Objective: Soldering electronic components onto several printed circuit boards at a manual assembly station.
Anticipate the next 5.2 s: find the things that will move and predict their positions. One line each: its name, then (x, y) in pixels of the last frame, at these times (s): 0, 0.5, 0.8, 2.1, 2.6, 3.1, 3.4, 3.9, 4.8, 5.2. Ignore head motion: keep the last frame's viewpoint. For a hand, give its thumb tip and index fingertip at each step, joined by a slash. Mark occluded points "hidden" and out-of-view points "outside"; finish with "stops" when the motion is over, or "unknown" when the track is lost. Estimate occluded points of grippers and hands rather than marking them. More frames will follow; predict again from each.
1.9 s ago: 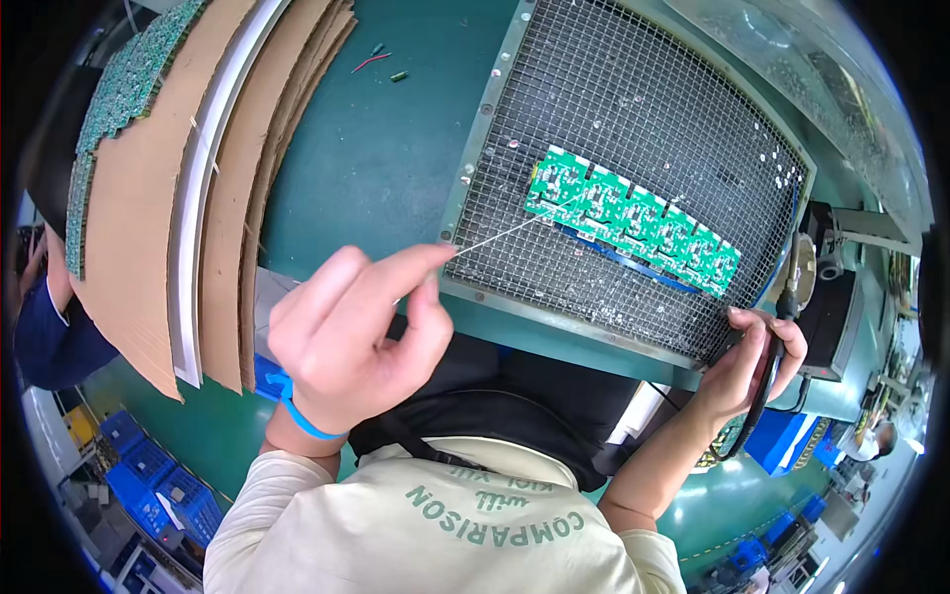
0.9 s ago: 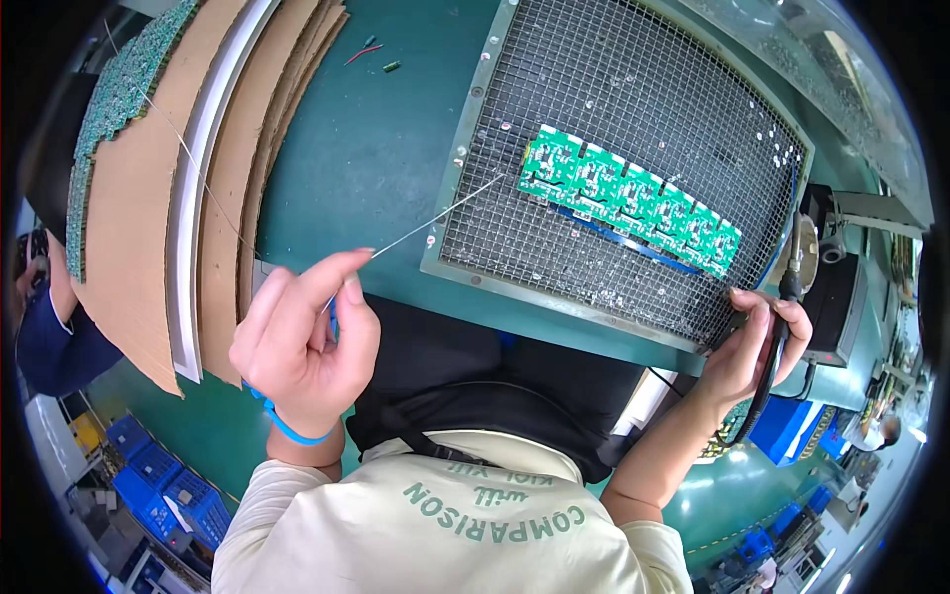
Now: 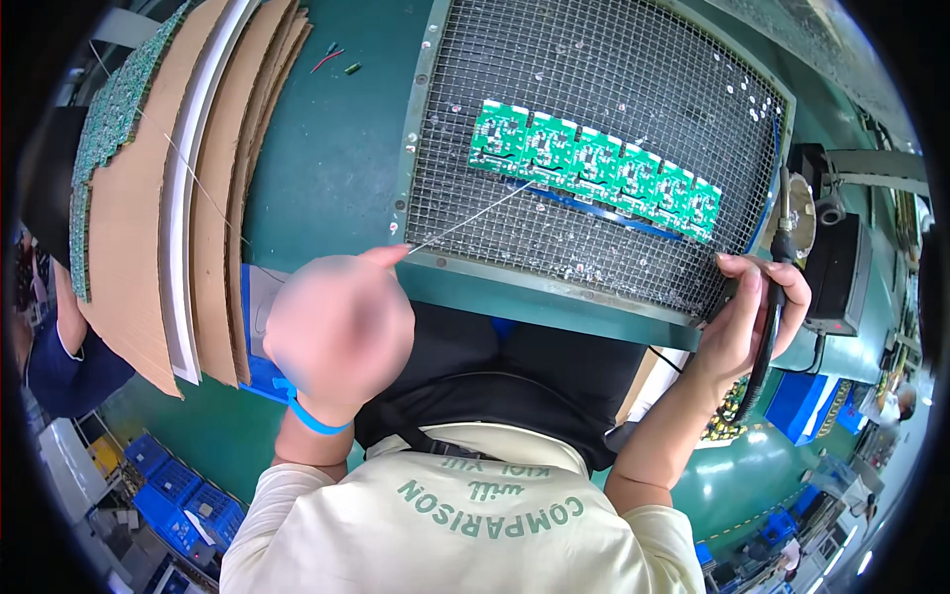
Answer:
soldering iron: (781, 249) (781, 249) (782, 250) (783, 244) (781, 244) (780, 246) (781, 246) (765, 204) (859, 258) (874, 243)
solder wire: (411, 249) (465, 249) (499, 254) hidden (101, 124) hidden hidden hidden (260, 180) (240, 193)
green circuit board strip: (597, 166) (597, 166) (597, 166) (597, 166) (597, 166) (597, 166) (597, 166) (597, 166) (794, 148) (779, 166)
green circuit board strip: hidden hidden hidden hidden hidden hidden hidden (293, 184) (317, 157) (300, 171)
batch of green circuit boards: (116, 104) (116, 104) (116, 104) (116, 104) (129, 83) (135, 107) (151, 153) (142, 222) stops
left hand: (374, 273)/(390, 246) (420, 274)/(445, 244) (451, 276)/(482, 250) unknown
right hand: (752, 271)/(774, 261) (749, 271)/(772, 264) (750, 273)/(773, 265) (753, 271)/(775, 263) (750, 269)/(771, 260) (750, 271)/(770, 264) (751, 273)/(771, 265) (673, 247)/(743, 226) (816, 243)/(857, 240) (816, 264)/(869, 260)

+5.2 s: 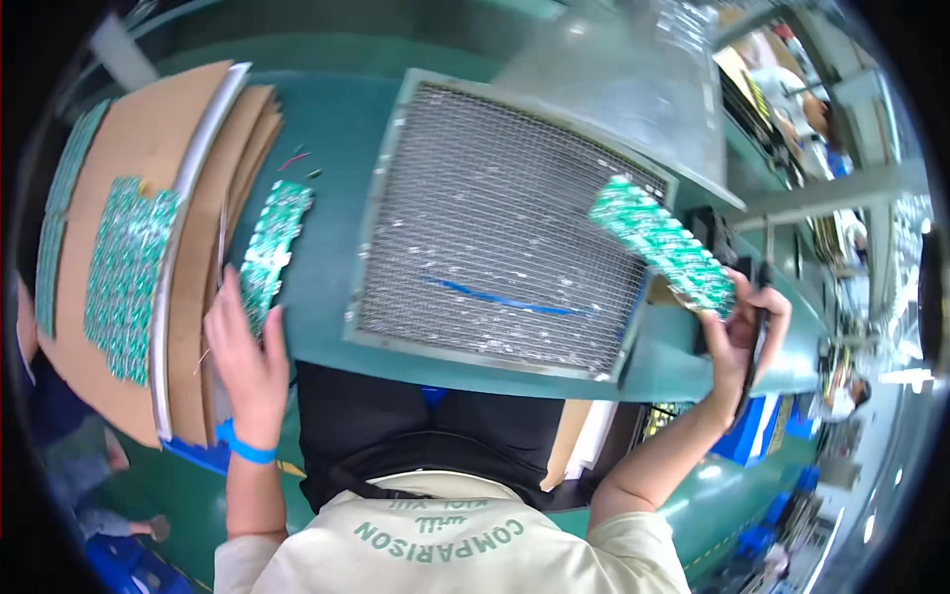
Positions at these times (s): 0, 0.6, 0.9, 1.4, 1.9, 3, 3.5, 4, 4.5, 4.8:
soldering iron: (763, 282) (755, 332) (743, 319) (657, 255) (609, 318) (645, 260) (683, 257) (715, 255) (739, 254) (702, 320)
solder wire: (223, 264) (361, 228) (456, 213) (444, 291) (432, 306) (298, 238) (342, 229) (343, 217) (317, 222) (299, 227)
green circuit board strip: (663, 245) (648, 319) (644, 305) (537, 279) (542, 277) (514, 268) hidden hidden hidden (702, 180)
green circuit board strip: (272, 252) (385, 262) (487, 254) stops
left hand: (271, 311)/(233, 267) (339, 317)/(320, 252) (431, 284)/(458, 219) (418, 301)/(430, 282) (413, 320)/(421, 309) (313, 287)/(306, 238) (360, 281)/(334, 226) (408, 276)/(344, 218) (323, 288)/(311, 240) (309, 282)/(303, 232)
right hand: (709, 313)/(759, 297) (679, 379)/(739, 359) (671, 363)/(728, 345) (592, 316)/(639, 276) (683, 347)/(620, 320) (598, 312)/(637, 276) unknown

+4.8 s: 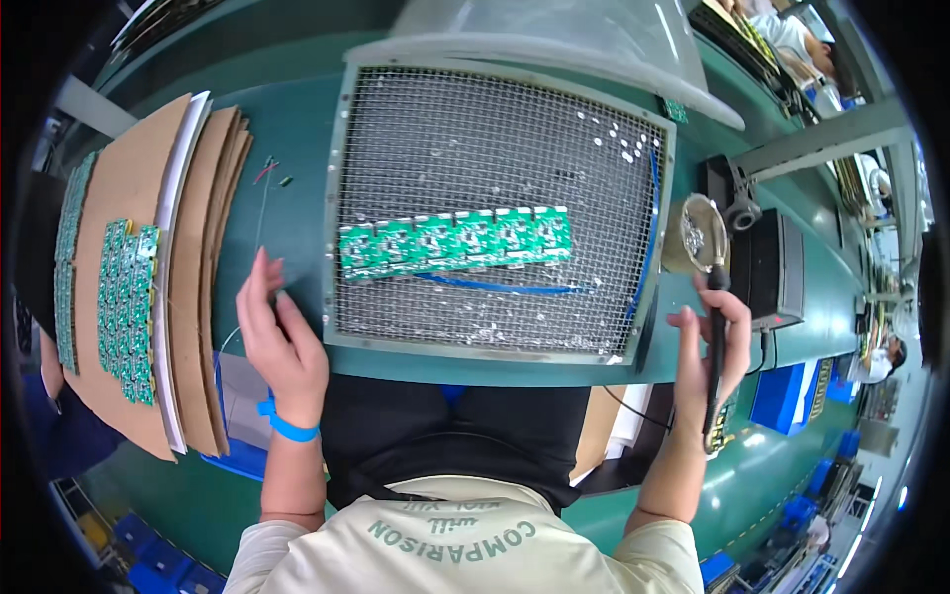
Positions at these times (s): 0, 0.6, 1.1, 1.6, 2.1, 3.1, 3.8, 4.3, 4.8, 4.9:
soldering iron: (717, 282) (621, 243) (619, 244) (639, 267) (660, 272) (677, 272) stops
solder wire: (260, 245) (316, 242) (336, 216) (330, 221) (394, 252) (522, 315) (487, 307) (468, 298) (503, 300) (507, 298)
green circuit board strip: (454, 242) (452, 244) (474, 242) (487, 255) stops
left hand: (280, 297)/(263, 249) (353, 285)/(340, 235) (362, 264)/(352, 216) (378, 250)/(383, 210) (426, 333)/(452, 296) (486, 325)/(505, 311) (460, 324)/(476, 309) (440, 326)/(461, 299) (464, 325)/(499, 297) (465, 324)/(501, 295)
right hand: (690, 312)/(708, 294) (600, 288)/(614, 272) (586, 288)/(602, 276) (610, 295)/(625, 287) (615, 311)/(651, 295) (653, 305)/(680, 288) (658, 303)/(680, 286) (648, 299)/(674, 285) unknown

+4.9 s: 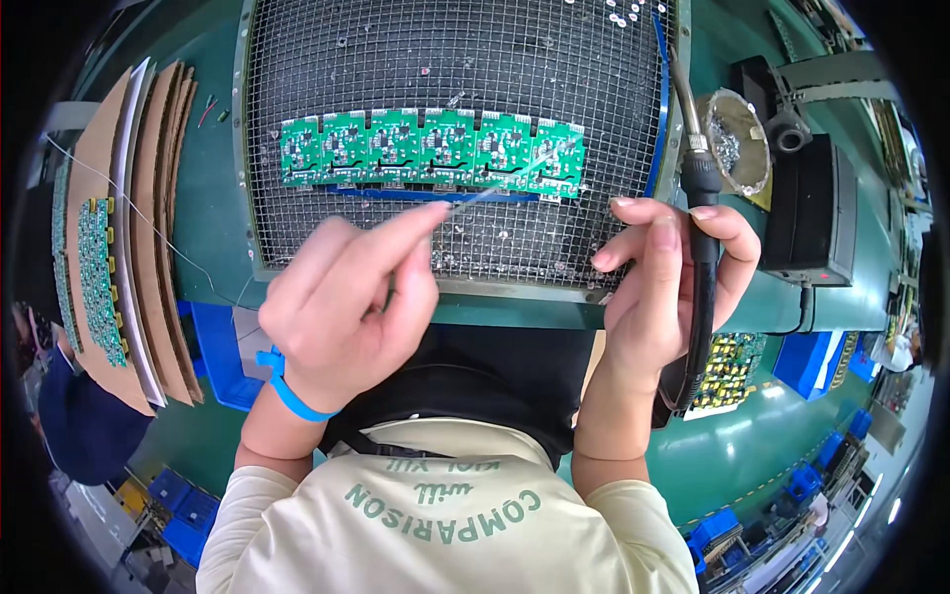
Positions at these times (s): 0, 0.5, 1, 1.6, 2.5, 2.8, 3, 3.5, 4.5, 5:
soldering iron: (697, 179) (700, 181) (678, 253) (631, 286) (687, 224) (675, 230) (671, 227) (659, 248) (664, 243) (629, 263)
solder wire: (450, 209) (447, 240) (439, 248) (436, 245) (356, 235) (391, 238) (381, 224) (374, 264) (328, 238) (316, 258)
left hand: (400, 247)/(433, 205) (401, 266)/(432, 233) (392, 277)/(421, 245) (392, 275)/(419, 243) (335, 259)/(337, 224) (362, 258)/(373, 221) (359, 249)/(376, 212) (339, 298)/(357, 262) (304, 272)/(308, 234) (291, 287)/(299, 249)

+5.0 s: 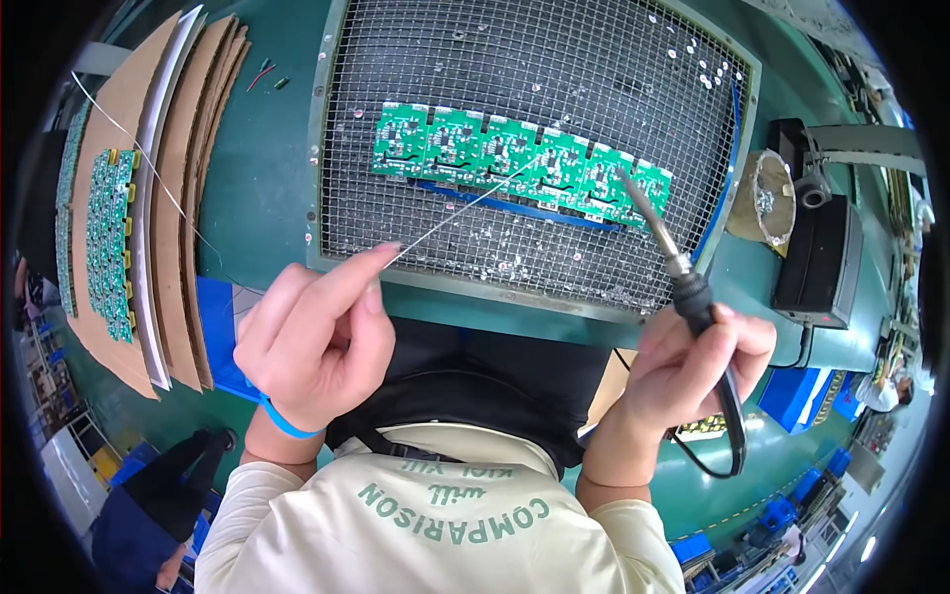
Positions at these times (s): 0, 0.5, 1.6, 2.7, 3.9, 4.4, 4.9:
soldering iron: (692, 297) (617, 269) (672, 276) (733, 278) stops
solder wire: (399, 252) (437, 235) (441, 232) (433, 247) (402, 218) (407, 253) (351, 243)
left hand: (361, 279)/(387, 241) (394, 256)/(425, 225) (409, 259)/(424, 237) (396, 270)/(409, 248) (370, 247)/(376, 222) (369, 276)/(376, 254) (328, 271)/(327, 244)
right hand: (715, 328)/(724, 311) (582, 299)/(634, 290) (734, 299)/(708, 287) (779, 320)/(751, 279) stops

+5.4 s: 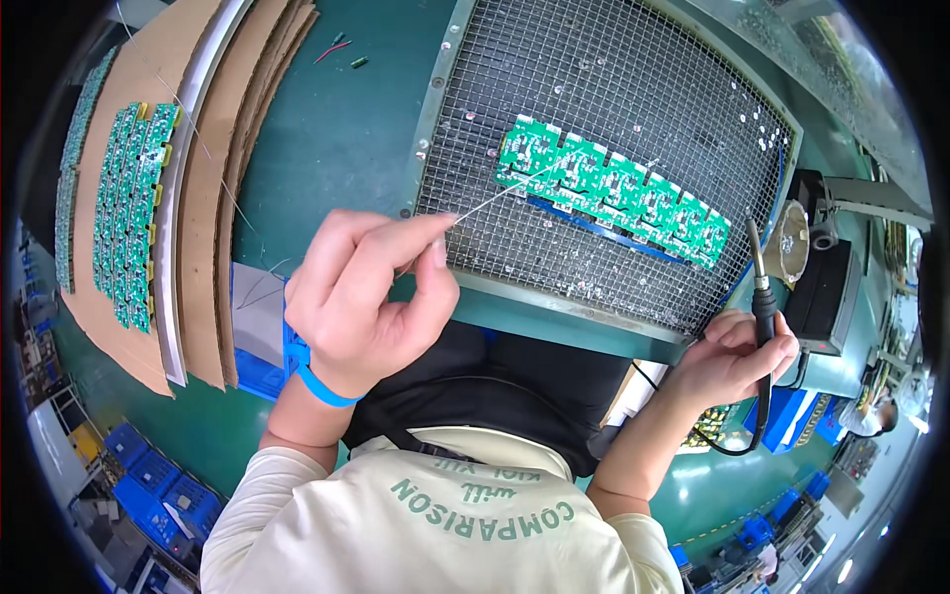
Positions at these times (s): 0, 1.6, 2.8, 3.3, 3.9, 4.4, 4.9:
solder wire: (457, 220) (399, 220) (178, 196) stops
left hand: (426, 245)/(443, 221) (373, 249)/(385, 225) (156, 254)/(118, 234) (146, 259)/(124, 234) (143, 271)/(126, 254) (144, 274)/(127, 258) (195, 325)/(156, 289)

